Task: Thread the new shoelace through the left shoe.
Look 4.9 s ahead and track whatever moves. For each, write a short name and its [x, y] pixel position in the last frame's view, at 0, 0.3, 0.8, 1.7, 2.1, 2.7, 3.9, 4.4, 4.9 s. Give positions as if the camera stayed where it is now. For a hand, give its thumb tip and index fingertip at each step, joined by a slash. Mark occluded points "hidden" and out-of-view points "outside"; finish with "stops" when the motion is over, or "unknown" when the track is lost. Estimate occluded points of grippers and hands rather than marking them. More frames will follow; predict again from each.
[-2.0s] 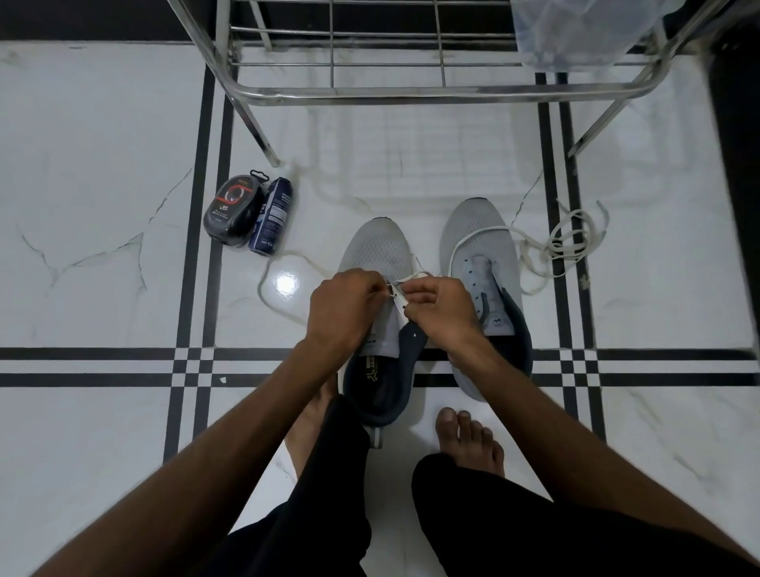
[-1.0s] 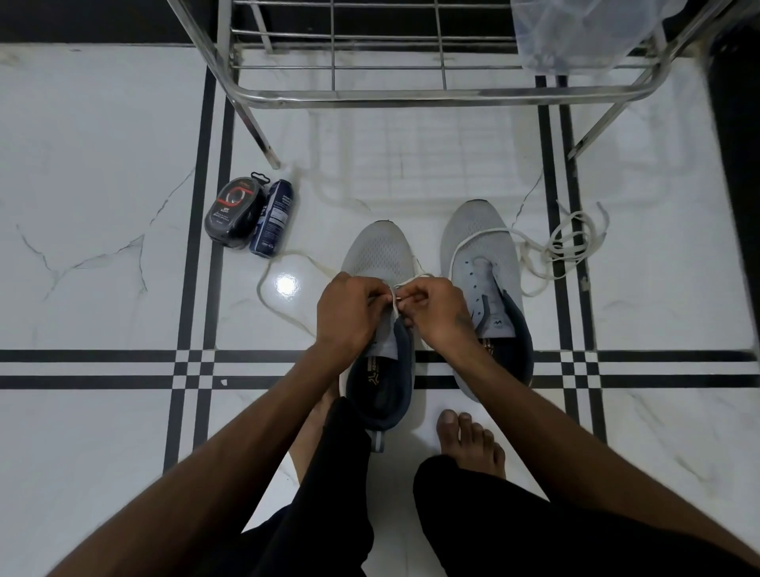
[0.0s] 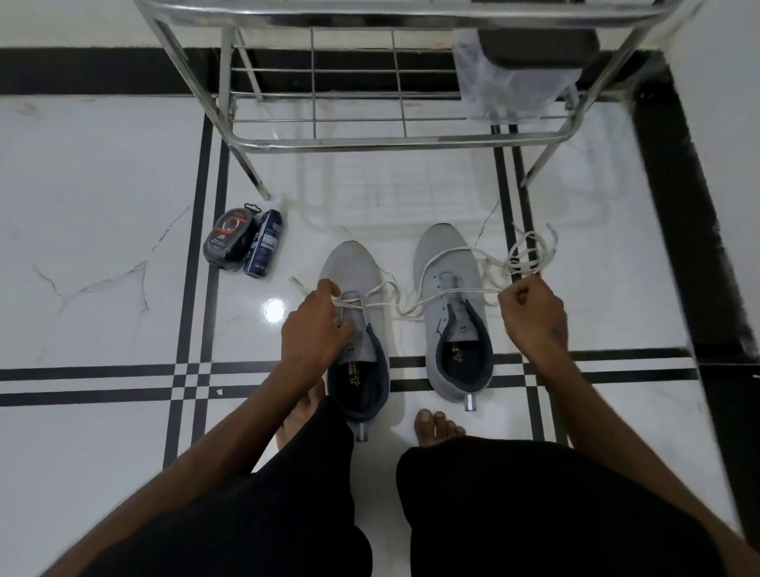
white shoelace: [394, 297] [389, 296] [359, 303] [343, 298] [370, 305] [355, 296] [323, 236] [317, 174] [322, 160]
left hand: [348, 322]/[338, 298] [357, 310]/[358, 299] [343, 305]/[339, 304] [298, 299]/[294, 297] [366, 304]/[360, 301] [324, 286]/[319, 291] outside unknown
right hand: [510, 289]/[508, 294] [442, 291]/[442, 295] [361, 319]/[360, 293] [376, 319]/[377, 302] [374, 323]/[372, 302] [398, 294]/[383, 275] outside unknown

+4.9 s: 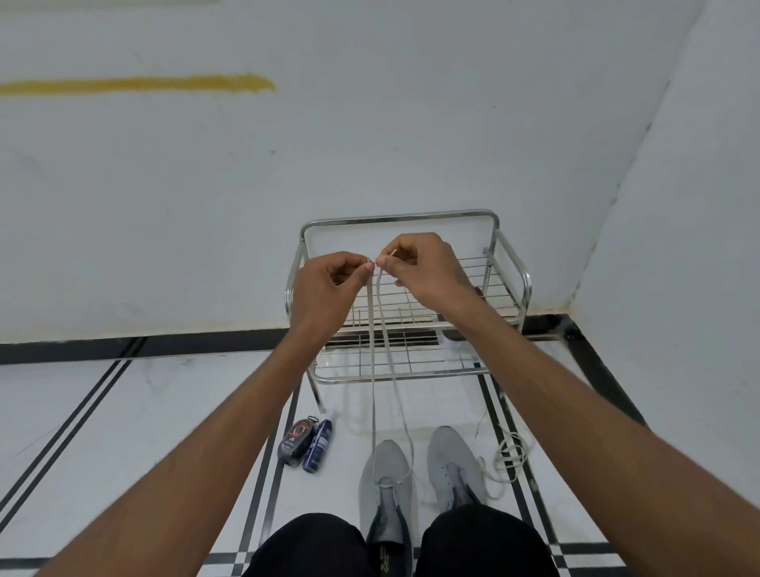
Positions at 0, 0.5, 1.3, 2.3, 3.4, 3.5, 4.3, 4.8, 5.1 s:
white shoelace: [375, 393] [371, 429] [371, 450] [364, 424] [385, 441] [387, 440] [377, 462] [379, 452] [378, 420]
left hand: [371, 265]/[371, 267] [347, 316]/[349, 321] [352, 333]/[357, 336] [352, 271]/[352, 269] [372, 481]/[362, 485] [376, 479]/[367, 481] [359, 467]/[357, 459] [368, 385]/[372, 376] [380, 335]/[375, 317]
right hand: [380, 259]/[379, 263] [382, 358]/[382, 366] [383, 353]/[384, 366] [351, 313]/[349, 319] [392, 460]/[389, 458] [387, 486]/[383, 475] [386, 484]/[388, 472] [419, 419]/[415, 423] [407, 337]/[404, 342]

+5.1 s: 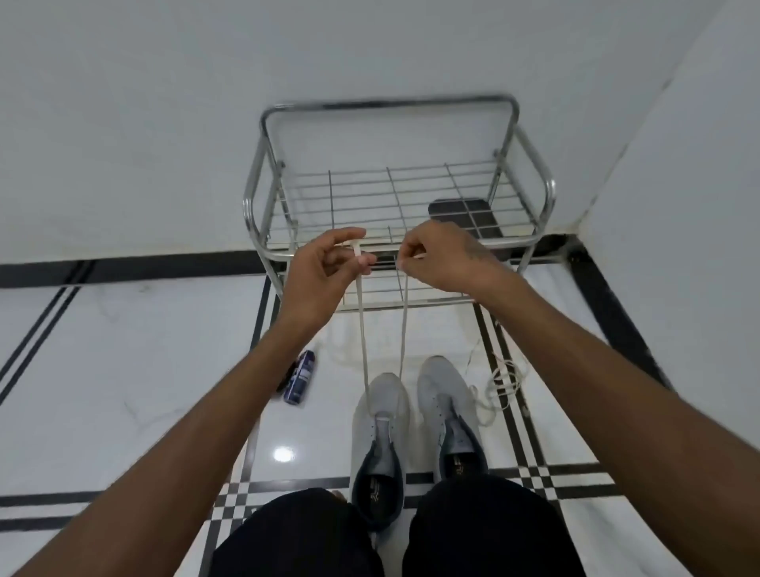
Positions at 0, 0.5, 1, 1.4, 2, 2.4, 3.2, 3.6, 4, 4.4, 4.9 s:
white shoelace: [366, 363] [363, 352] [354, 342] [378, 335] [368, 377] [366, 408] [382, 416] [388, 414] [373, 414] stops
left hand: [368, 257]/[361, 233] [362, 193]/[348, 166] [350, 153]/[352, 156] [373, 141]/[373, 135] [330, 219]/[333, 222] [340, 385]/[346, 387] [375, 419]/[371, 405] [375, 417]/[372, 405] [347, 427]/[343, 426] [373, 432]/[365, 420] [361, 429]/[366, 420]
right hand: [403, 259]/[399, 266] [379, 171]/[386, 172] [366, 146]/[364, 153] [381, 126]/[381, 136] [400, 221]/[402, 235] [395, 374]/[389, 382] [402, 405]/[405, 411] [408, 405]/[411, 405] [383, 412]/[378, 414] [384, 419]/[381, 419] [376, 425]/[378, 417]

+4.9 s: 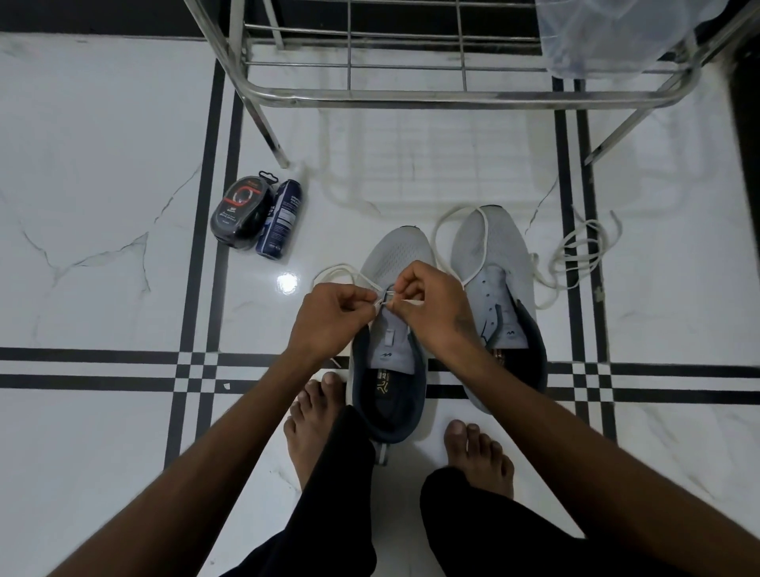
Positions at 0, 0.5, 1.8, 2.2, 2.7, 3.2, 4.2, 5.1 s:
white shoelace: [385, 295] [381, 294] [355, 295] [372, 306] [339, 314] [346, 299] [370, 290] [390, 297]
left hand: [370, 307]/[378, 296] [373, 306]/[380, 298] [295, 286]/[295, 293] [374, 314]/[374, 297] [311, 325]/[307, 339] [306, 245]/[308, 261] [285, 255]/[284, 237] [380, 295]/[384, 297]
right hand: [391, 305]/[397, 296] [387, 303]/[388, 300] [407, 325]/[407, 304] [400, 326]/[407, 301] [387, 333]/[395, 316] [392, 305]/[398, 286] [431, 281]/[420, 304] [405, 278]/[408, 302]

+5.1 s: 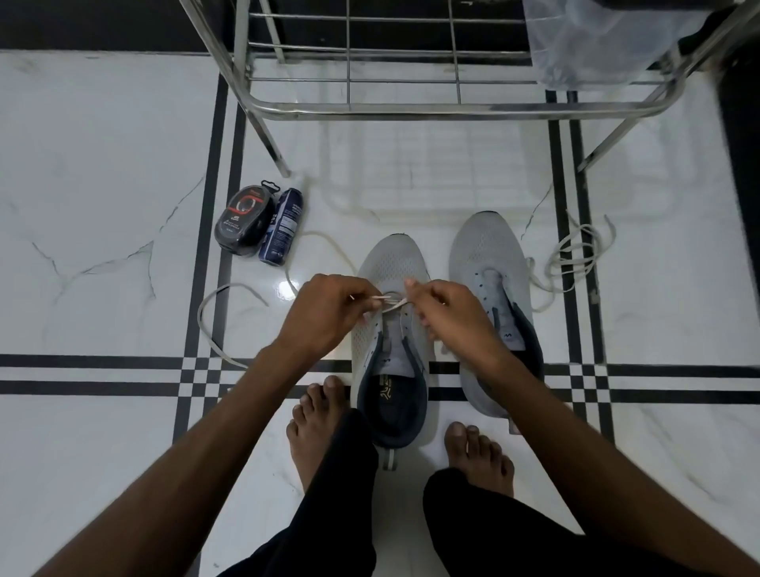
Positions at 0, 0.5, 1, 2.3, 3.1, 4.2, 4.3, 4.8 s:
grey sneaker: [392, 340] [394, 338] [398, 328] [399, 323] [394, 322] [386, 318] stops
white shoelace: [389, 301] [406, 308] [413, 298] [412, 289] [400, 289] [429, 292] stops
left hand: [380, 299]/[384, 301] [399, 306]/[402, 302] [401, 293]/[394, 296] [409, 290]/[406, 295] [398, 309]/[389, 280] [365, 306]/[361, 308] [364, 305]/[359, 308] [370, 302]/[362, 306]
right hand: [404, 282]/[407, 306] [413, 324]/[408, 315] [419, 303]/[412, 293] [432, 309]/[420, 292] [420, 287]/[417, 297] [594, 295]/[591, 305] [630, 297]/[628, 311] [615, 336]/[618, 351]

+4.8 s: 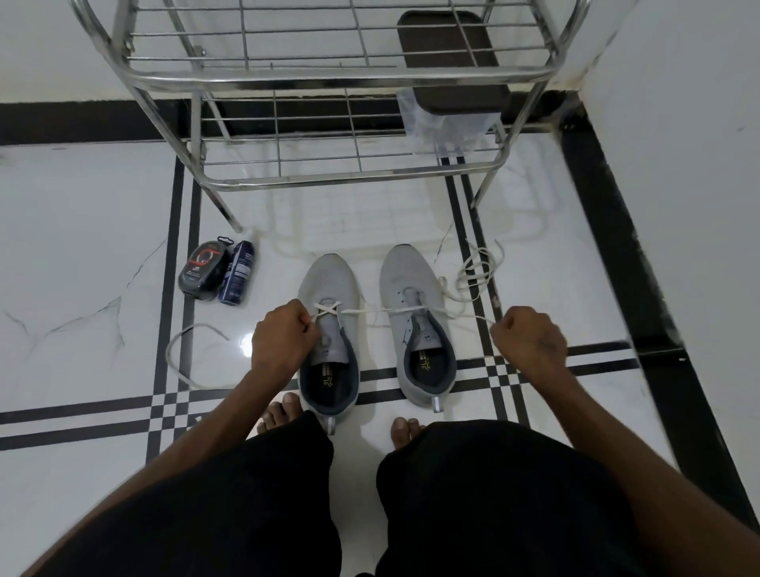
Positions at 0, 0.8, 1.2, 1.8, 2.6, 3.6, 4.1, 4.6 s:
white shoelace: [362, 310] [339, 302] [324, 306] [318, 313] [319, 317] [325, 308] [332, 309] [317, 312]
left hand: [314, 323]/[307, 326] [303, 309]/[308, 315] [329, 311]/[313, 304] [306, 333]/[306, 315] [309, 333]/[314, 330] [252, 308]/[252, 305] [322, 325]/[320, 323] [261, 341]/[258, 322]
right hand: [498, 324]/[503, 336] [392, 274]/[384, 277] [325, 321]/[315, 305] [320, 319]/[313, 315] [324, 323]/[321, 323] [358, 338]/[361, 320] [342, 317]/[354, 317] [354, 319]/[361, 325]

